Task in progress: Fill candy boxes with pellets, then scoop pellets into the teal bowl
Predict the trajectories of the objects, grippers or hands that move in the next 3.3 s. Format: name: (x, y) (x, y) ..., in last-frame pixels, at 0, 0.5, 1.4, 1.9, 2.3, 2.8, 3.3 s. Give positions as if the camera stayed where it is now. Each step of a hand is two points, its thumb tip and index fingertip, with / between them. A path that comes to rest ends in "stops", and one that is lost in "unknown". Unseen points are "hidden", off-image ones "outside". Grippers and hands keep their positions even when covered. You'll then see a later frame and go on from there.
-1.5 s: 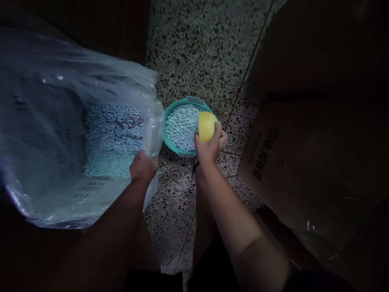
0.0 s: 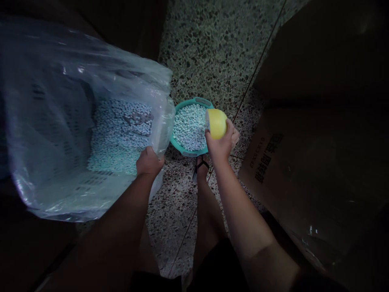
small yellow bowl: (216, 123) (209, 128) (129, 146) (98, 117) (112, 137) (112, 168) (196, 166)
plastic-lined white basket of pellets: (91, 127) (90, 130) (69, 141) (69, 141) (69, 141) (69, 141) (73, 147)
left hand: (162, 155)/(153, 151) (162, 154)/(154, 151) (126, 174)/(128, 172) unknown
right hand: (210, 131)/(228, 120) (206, 131)/(227, 122) (138, 156)/(159, 137) (108, 133)/(105, 113) (114, 148)/(124, 131) (119, 180)/(138, 158) (197, 180)/(218, 171)

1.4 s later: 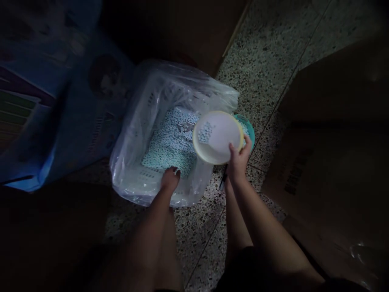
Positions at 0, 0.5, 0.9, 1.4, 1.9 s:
small yellow bowl: (218, 138) (169, 121) (174, 138) (186, 158) (250, 163)
right hand: (228, 144)/(240, 134) (171, 134)/(174, 119) (174, 146)/(182, 134) (191, 168)/(202, 153) (254, 173)/(268, 169)

